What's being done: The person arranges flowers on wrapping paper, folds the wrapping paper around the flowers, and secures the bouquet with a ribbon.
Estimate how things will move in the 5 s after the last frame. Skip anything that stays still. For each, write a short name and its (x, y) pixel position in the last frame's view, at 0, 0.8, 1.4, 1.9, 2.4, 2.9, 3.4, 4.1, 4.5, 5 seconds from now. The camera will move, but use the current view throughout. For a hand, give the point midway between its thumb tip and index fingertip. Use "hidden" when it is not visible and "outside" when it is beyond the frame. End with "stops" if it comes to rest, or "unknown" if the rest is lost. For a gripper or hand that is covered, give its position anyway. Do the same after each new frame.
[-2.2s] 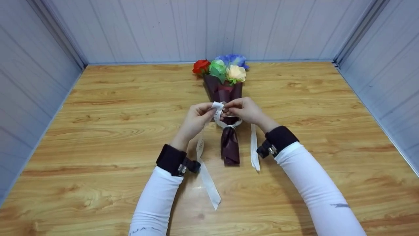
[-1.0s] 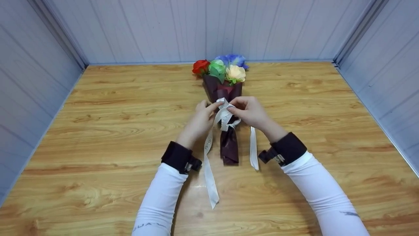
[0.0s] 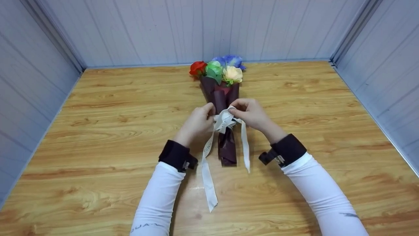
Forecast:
white printed ribbon: (223, 121) (218, 120) (214, 124) (221, 132) (222, 136) (224, 138) (224, 139) (223, 142) (219, 140) (221, 133)
left hand: (211, 116) (175, 91) (196, 109) (237, 160) (255, 156) (224, 109) stops
right hand: (227, 110) (228, 110) (228, 109) (231, 105) (230, 105) (229, 107) (226, 104) (219, 128) (223, 126) (223, 121)

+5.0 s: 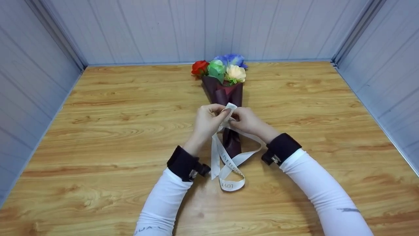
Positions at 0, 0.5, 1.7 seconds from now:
white printed ribbon: (224, 132) (225, 130) (223, 124)
left hand: (228, 110) (227, 110) (215, 109)
right hand: (226, 120) (228, 120) (234, 111)

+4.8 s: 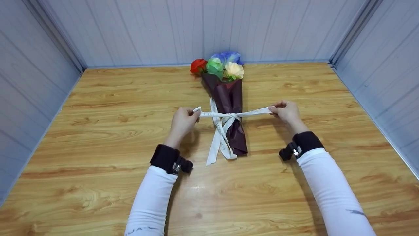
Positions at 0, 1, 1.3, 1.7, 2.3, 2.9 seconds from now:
left hand: (197, 115) (195, 121) (196, 118) (199, 105) stops
right hand: (269, 107) (274, 107) (274, 106) (271, 100) (241, 110) (218, 142)

